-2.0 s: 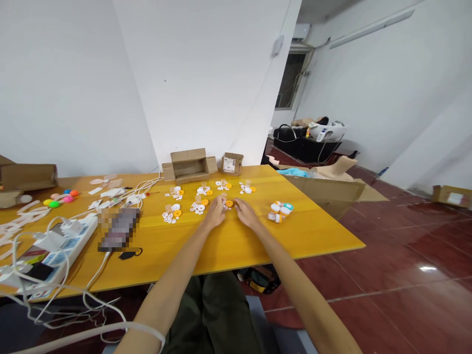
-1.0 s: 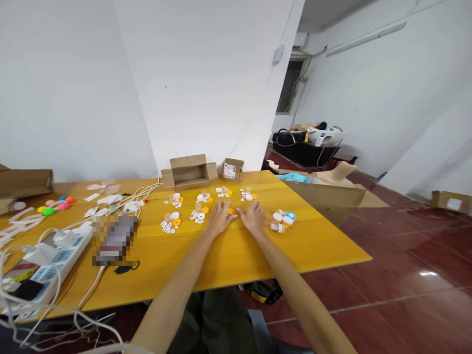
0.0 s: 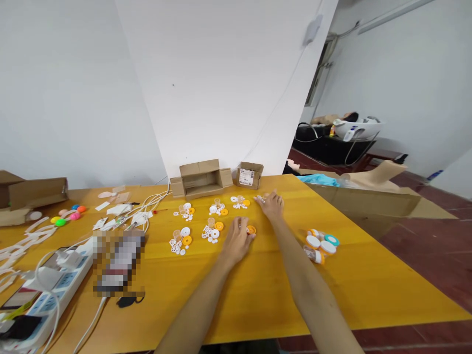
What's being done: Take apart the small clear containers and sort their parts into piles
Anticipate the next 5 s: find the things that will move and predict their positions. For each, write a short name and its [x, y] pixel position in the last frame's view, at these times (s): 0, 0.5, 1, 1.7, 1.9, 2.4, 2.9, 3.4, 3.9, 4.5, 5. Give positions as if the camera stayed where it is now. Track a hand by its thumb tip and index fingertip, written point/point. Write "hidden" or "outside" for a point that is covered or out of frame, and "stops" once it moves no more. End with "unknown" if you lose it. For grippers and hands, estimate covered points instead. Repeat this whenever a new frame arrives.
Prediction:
pile of container parts with orange lid: [250, 230] [250, 230] [249, 229] [249, 229] [250, 230] [242, 230] [238, 232] [252, 222] [268, 216] [251, 225] [266, 214]
left hand: [252, 234]/[251, 221] [252, 235]/[252, 221] [252, 235]/[252, 222] [250, 232]/[250, 220] [251, 231]/[249, 220] [233, 212]/[234, 212] [227, 211]/[230, 211] [234, 215]/[239, 219] [238, 235]/[242, 221] [237, 233]/[238, 217] [238, 232]/[241, 220]
right hand: [253, 194]/[269, 190] [252, 195]/[269, 188] [269, 194]/[270, 190] [257, 213]/[258, 209] [257, 212]/[260, 207] [239, 224]/[238, 210] [234, 233]/[230, 225] [248, 222]/[247, 221] [264, 213]/[266, 213] [241, 225]/[248, 221] [261, 211]/[263, 209]

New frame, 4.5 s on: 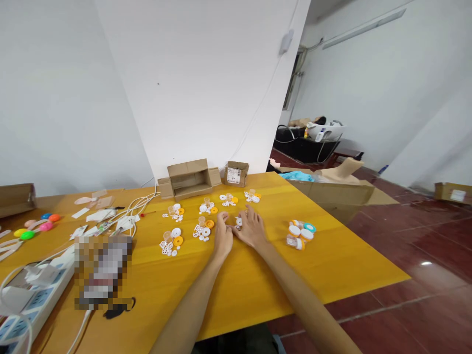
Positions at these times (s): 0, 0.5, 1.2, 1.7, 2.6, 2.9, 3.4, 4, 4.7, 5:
pile of container parts with orange lid: [240, 222] [253, 210] hidden hidden [274, 197] stops
left hand: [227, 230]/[227, 215] [228, 229]/[230, 218] [232, 229]/[235, 221] stops
right hand: [230, 223]/[237, 218] [248, 208]/[250, 206] [267, 194]/[269, 194] [267, 191]/[267, 191] [257, 222]/[261, 223] [263, 213]/[262, 212] [262, 198]/[267, 193] [251, 199]/[255, 196] [243, 201]/[250, 191] [240, 202]/[249, 190]

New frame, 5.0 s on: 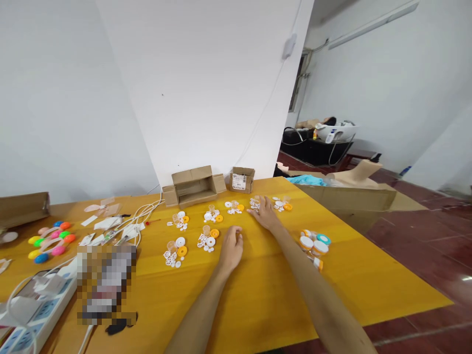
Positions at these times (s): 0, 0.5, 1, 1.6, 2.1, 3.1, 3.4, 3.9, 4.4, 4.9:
left hand: [238, 237]/[243, 232] [239, 238]/[244, 233] [242, 244]/[253, 245] stops
right hand: [247, 209]/[255, 197] [244, 214]/[253, 199] [221, 226]/[217, 215] [213, 221]/[210, 215] [217, 215]/[215, 211] [234, 193]/[232, 204] [231, 195]/[231, 207] [230, 198]/[227, 200] [231, 212]/[232, 205] [230, 214]/[232, 205]

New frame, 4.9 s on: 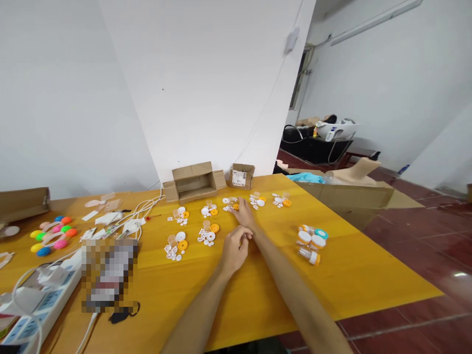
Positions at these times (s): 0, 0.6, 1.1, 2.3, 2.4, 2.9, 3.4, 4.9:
pile of white discs, orange lid and clear cup: [176, 246] [176, 246] [176, 246] [176, 246] [176, 246] [175, 244] [176, 233] [169, 245]
left hand: [243, 237]/[253, 238] [242, 237]/[252, 238] [243, 239]/[254, 239] [222, 253]/[234, 247] [214, 254]/[226, 247] [182, 249]/[179, 233] [183, 240]/[188, 238] [179, 257]/[187, 253]
right hand: [230, 210]/[231, 201] [228, 209]/[232, 201] [236, 213]/[237, 202] [235, 243]/[233, 226] [225, 246]/[226, 223] [208, 249]/[210, 220] [198, 239]/[201, 216] [248, 263]/[247, 237]

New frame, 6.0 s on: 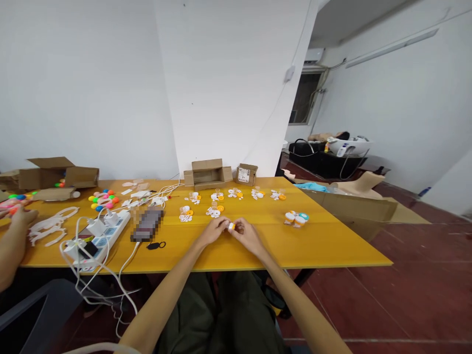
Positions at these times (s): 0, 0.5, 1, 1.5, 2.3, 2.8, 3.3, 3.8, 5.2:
left hand: [230, 222]/[232, 226] [231, 223]/[228, 227] [231, 226]/[227, 229] [228, 226]/[227, 230] [232, 228]/[226, 236] [230, 231]/[230, 230] [230, 228]/[231, 226] [230, 229]/[230, 229] [230, 229]/[230, 230]

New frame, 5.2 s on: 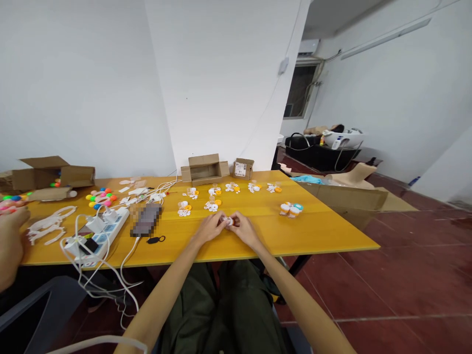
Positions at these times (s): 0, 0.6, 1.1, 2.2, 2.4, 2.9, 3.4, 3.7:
left hand: [228, 221]/[227, 222] [227, 222]/[230, 220] [227, 220]/[224, 225] [218, 208]/[217, 211] [221, 210]/[218, 211] [224, 222]/[226, 214] [222, 222]/[226, 214] [226, 224]/[229, 215]
right hand: [225, 225]/[229, 223] [224, 225]/[228, 222] [225, 227]/[228, 223] [227, 223]/[228, 218] [226, 223]/[228, 218] [229, 222]/[230, 218] [228, 225]/[232, 216] [225, 227]/[229, 213]

